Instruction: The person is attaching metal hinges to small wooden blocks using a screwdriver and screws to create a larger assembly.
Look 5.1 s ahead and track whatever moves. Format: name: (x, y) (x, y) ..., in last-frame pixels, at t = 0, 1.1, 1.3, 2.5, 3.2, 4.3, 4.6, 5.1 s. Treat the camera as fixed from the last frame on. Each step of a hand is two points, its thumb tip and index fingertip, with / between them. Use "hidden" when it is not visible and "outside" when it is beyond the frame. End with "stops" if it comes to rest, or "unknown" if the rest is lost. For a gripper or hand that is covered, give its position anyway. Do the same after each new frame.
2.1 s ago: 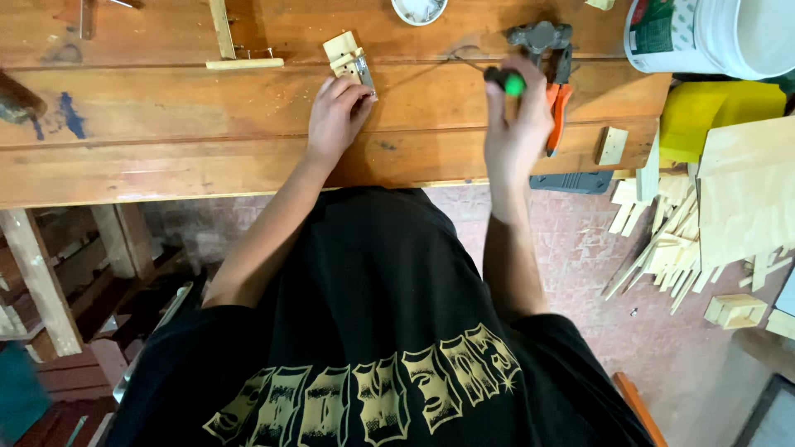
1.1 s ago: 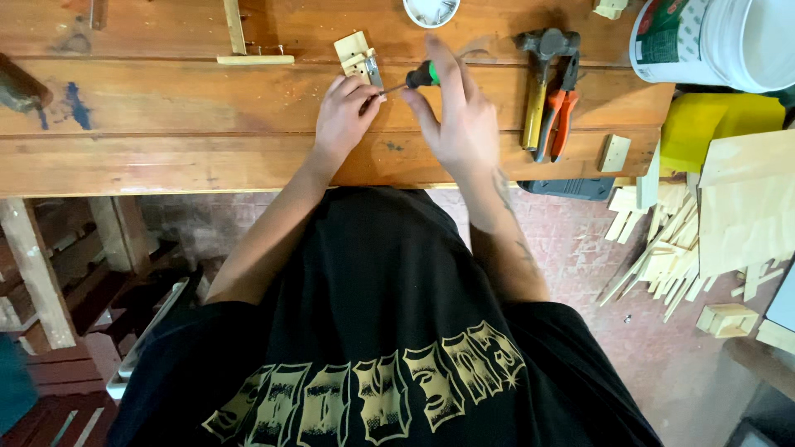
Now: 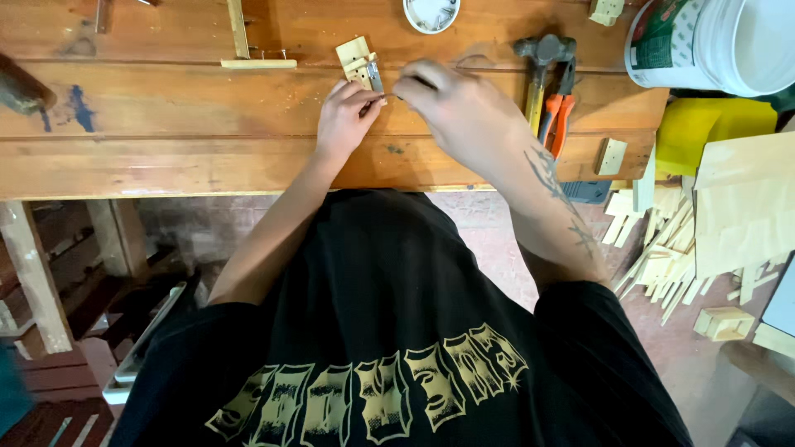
green and black screwdriver: (415, 84) hidden hidden hidden (469, 102) (460, 81) stops
small metal screw: (383, 98) (380, 99) (380, 99) (384, 99) hidden (384, 80) (380, 78) (377, 68)
left hand: (381, 97)/(380, 95) (379, 98)/(377, 101) (380, 99)/(378, 98) (381, 96)/(378, 101) (394, 101)/(384, 102) (380, 106)/(380, 92) (380, 103)/(377, 97) (374, 88)/(372, 75)
right hand: (416, 107)/(398, 78) (435, 103)/(409, 102) (379, 108)/(403, 100) (433, 113)/(424, 117) (466, 114)/(476, 105) (388, 77)/(396, 57) (382, 80)/(395, 53) (377, 76)/(394, 51)

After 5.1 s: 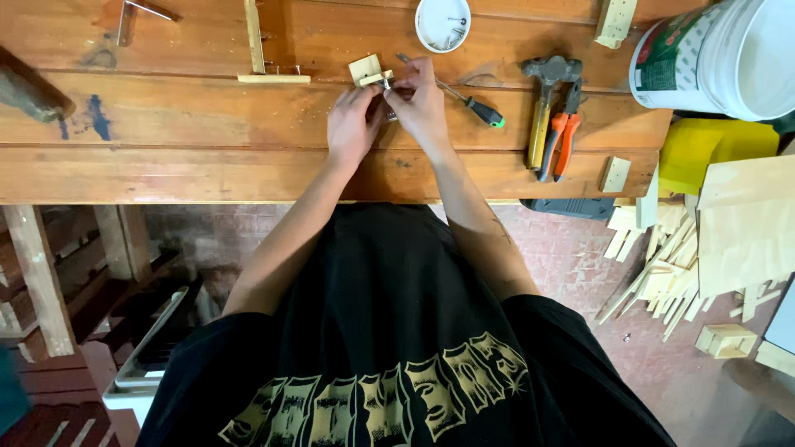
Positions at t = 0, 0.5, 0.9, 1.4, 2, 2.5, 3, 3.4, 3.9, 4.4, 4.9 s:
green and black screwdriver: (467, 101) (454, 88) (485, 105) (436, 94) (429, 88) (420, 82) (410, 87) (439, 105) (466, 120) (459, 129) (459, 129)
right hand: (387, 93)/(404, 70) (438, 106)/(454, 90) (480, 117)/(501, 101) (428, 93)/(445, 78) (421, 88)/(438, 69) (389, 77)/(442, 78) (382, 90)/(433, 84) (409, 100)/(414, 98) (469, 125)/(479, 124) (401, 87)/(394, 83) (392, 98)/(401, 82)

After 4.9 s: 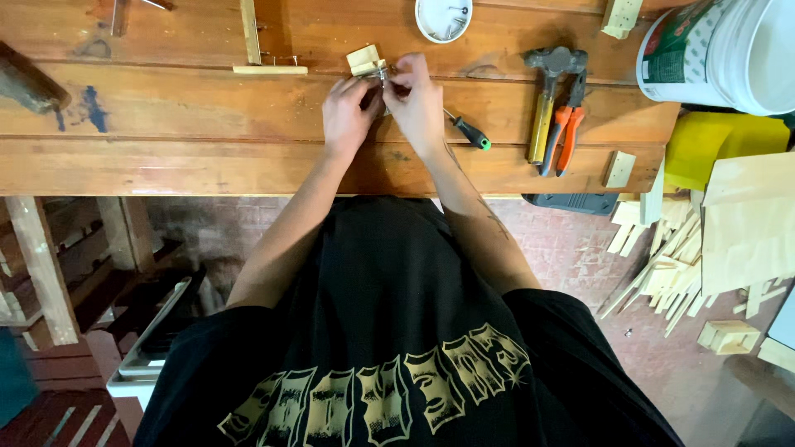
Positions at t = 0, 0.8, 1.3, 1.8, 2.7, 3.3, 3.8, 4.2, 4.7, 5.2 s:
green and black screwdriver: (456, 120) (456, 120) (456, 120) (454, 119) (422, 90) (427, 86) (408, 71) (417, 63) (460, 124) (457, 127)
right hand: (389, 88)/(399, 72) (388, 82)/(413, 77) (389, 88)/(404, 72) (455, 146)/(457, 113) (411, 83)/(422, 75) (408, 82)/(421, 81) (409, 76)/(436, 33) (389, 62)/(450, 66) (459, 135)/(471, 133) (401, 83)/(395, 80)

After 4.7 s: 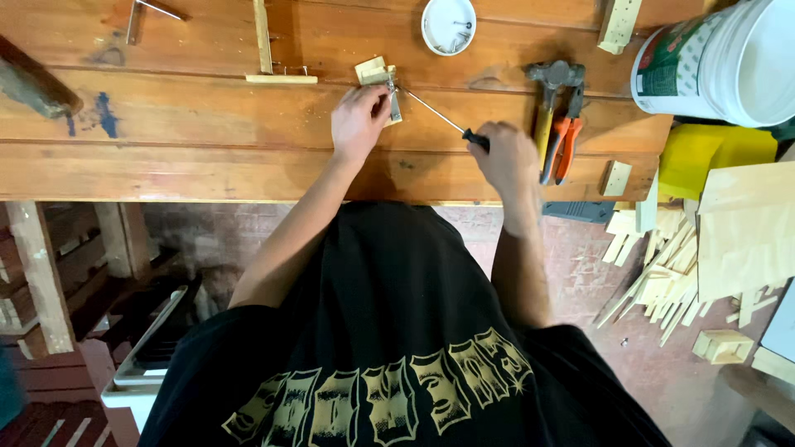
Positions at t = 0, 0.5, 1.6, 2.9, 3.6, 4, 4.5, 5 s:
left hand: (388, 98)/(388, 96) (388, 104)/(388, 96) (381, 115)/(380, 111) (376, 113)/(368, 69) (371, 116)/(368, 72) (367, 115)/(368, 72) (381, 121)/(370, 113) (382, 107)/(384, 97)
right hand: (464, 145)/(475, 143) (408, 96)/(402, 92) (397, 117)/(396, 109) (403, 113)/(411, 97) (392, 102)/(405, 85) stops

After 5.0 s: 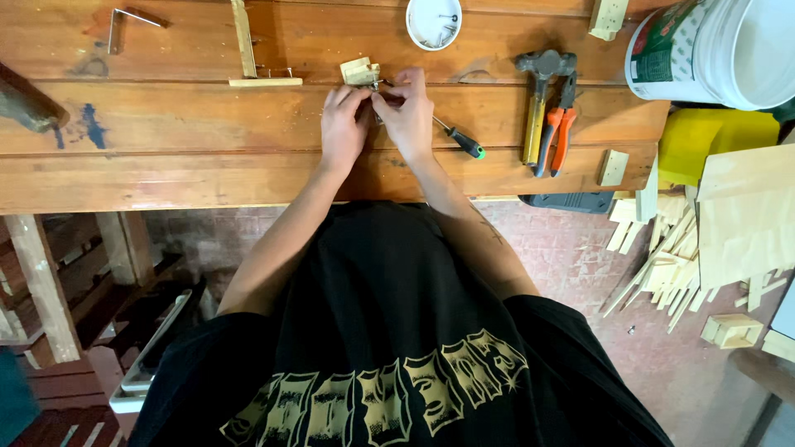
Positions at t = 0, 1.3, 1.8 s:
green and black screwdriver: (450, 132) (408, 102) (413, 101)
right hand: (375, 97)/(395, 85) (402, 101)/(415, 92) (403, 101)/(420, 90)

